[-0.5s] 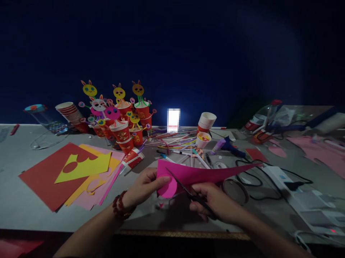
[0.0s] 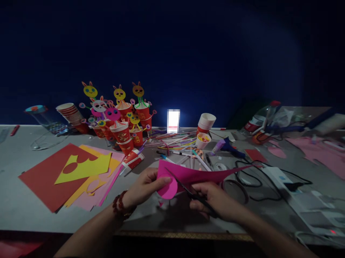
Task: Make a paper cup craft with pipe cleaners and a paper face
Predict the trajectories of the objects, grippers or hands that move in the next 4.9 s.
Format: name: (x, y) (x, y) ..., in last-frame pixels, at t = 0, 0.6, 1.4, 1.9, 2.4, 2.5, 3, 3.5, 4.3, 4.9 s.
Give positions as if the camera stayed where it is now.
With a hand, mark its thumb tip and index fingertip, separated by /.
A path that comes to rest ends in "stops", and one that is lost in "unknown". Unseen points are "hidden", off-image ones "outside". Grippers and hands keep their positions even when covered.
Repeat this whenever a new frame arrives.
large magenta paper sheet: (194, 176) (194, 174) (184, 156) (179, 213) (181, 202) (183, 202) (186, 201) stops
black-handled scissors: (192, 196) (193, 194) (197, 189) (183, 196) (172, 179) (173, 178) (175, 174) (176, 175) stops
small magenta paper circle: (168, 187) (170, 181) (162, 161) (159, 179) (156, 171) (158, 171) (161, 171) stops
left hand: (170, 178)/(165, 187) (166, 174)/(170, 172) (161, 160)/(164, 158) (160, 177)/(160, 180) (159, 168)/(161, 167) (160, 168)/(162, 169) (162, 168)/(161, 172) (164, 168)/(164, 172) stops
right hand: (184, 208)/(197, 207) (185, 206)/(196, 203) (182, 213)/(200, 206) (170, 205)/(182, 208) (165, 180)/(171, 187) (166, 181)/(173, 187) (170, 180)/(179, 182) (172, 179)/(182, 182) stops

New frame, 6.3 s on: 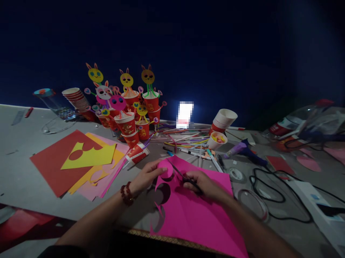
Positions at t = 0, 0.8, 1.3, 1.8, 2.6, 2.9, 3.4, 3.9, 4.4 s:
left hand: (168, 168)/(170, 168) (168, 169)/(169, 174) (168, 170)/(169, 172) (167, 169)/(168, 172) (169, 169)/(169, 174) (168, 169)/(168, 173) (169, 171)/(168, 178) (168, 169)/(168, 175) (169, 172)/(166, 179)

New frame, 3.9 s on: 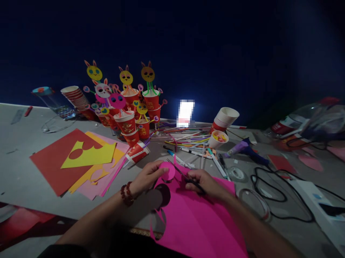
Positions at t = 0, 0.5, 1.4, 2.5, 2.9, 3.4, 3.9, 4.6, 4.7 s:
large magenta paper sheet: (197, 215) (195, 215) (195, 216) (190, 211) (189, 218) (124, 192) (78, 173) stops
black-handled scissors: (187, 180) (186, 180) (187, 179) (202, 169) (204, 187) (305, 183) (229, 216) (222, 199) (219, 197)
small magenta paper circle: (168, 171) (169, 174) (168, 172) (169, 174) (139, 182) (101, 192) (61, 203) (172, 186) (173, 187)
left hand: (169, 168)/(168, 174) (170, 171)/(167, 179) (169, 169)/(168, 175) (170, 171)/(171, 179) (170, 180)/(172, 182) unknown
right hand: (181, 187)/(196, 185) (181, 189)/(194, 187) (182, 187)/(196, 185) (188, 167)/(192, 160) (190, 178)/(190, 169) (253, 163)/(256, 160) (214, 199)/(225, 205) (216, 197)/(219, 198) (215, 197)/(218, 196)

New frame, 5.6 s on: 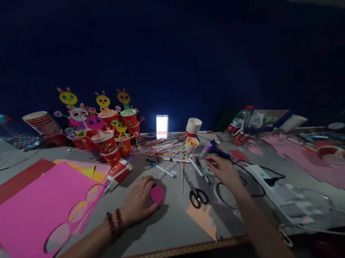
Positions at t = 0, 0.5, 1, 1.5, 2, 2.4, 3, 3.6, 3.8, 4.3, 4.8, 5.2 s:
white and blue marker: (164, 171) (164, 171) (164, 166) (164, 179) (167, 184) (181, 192) (179, 176) (167, 180) (171, 182) stops
blue marker cap: (154, 165) (154, 165) (154, 164) (153, 187) (155, 193) (160, 213) (157, 213) (155, 213) (155, 216) (156, 216) hidden hidden
left hand: (158, 202)/(158, 187) (157, 199)/(157, 187) (160, 202)/(156, 186) (156, 192)/(157, 185) (160, 195)/(157, 194) (159, 217)/(156, 227) (155, 211)/(159, 198) (158, 217)/(161, 200) stops
right hand: (204, 162)/(202, 163) (187, 166)/(187, 164) (172, 168)/(173, 169) (170, 174)/(171, 175) (160, 180)/(164, 187) (186, 174)/(186, 189) (169, 170)/(168, 176) (159, 178)/(157, 177) (161, 179)/(161, 180) (161, 184)/(162, 184) stops

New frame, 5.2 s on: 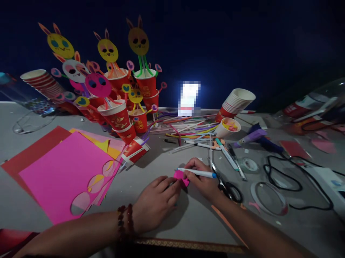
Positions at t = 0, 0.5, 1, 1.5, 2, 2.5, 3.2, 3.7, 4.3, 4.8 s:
right hand: (186, 171)/(187, 172) (187, 171)/(188, 173) (187, 172)/(189, 178) stops

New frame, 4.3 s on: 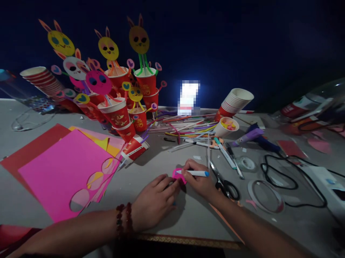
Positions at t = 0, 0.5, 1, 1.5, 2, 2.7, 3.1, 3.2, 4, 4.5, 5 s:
white and blue marker: (193, 173) (193, 174) (194, 174) (194, 173) (194, 172) (193, 174) (192, 173) (193, 173) (193, 173) (196, 171) (204, 172)
right hand: (184, 171)/(186, 176) (184, 172)/(186, 177) (185, 172)/(187, 177) (186, 170)/(188, 176) (185, 170)/(187, 175) (184, 171)/(186, 176) (184, 171)/(186, 175) (184, 171)/(186, 176) (185, 170)/(187, 176) (187, 168)/(189, 174) (193, 170)/(196, 175)

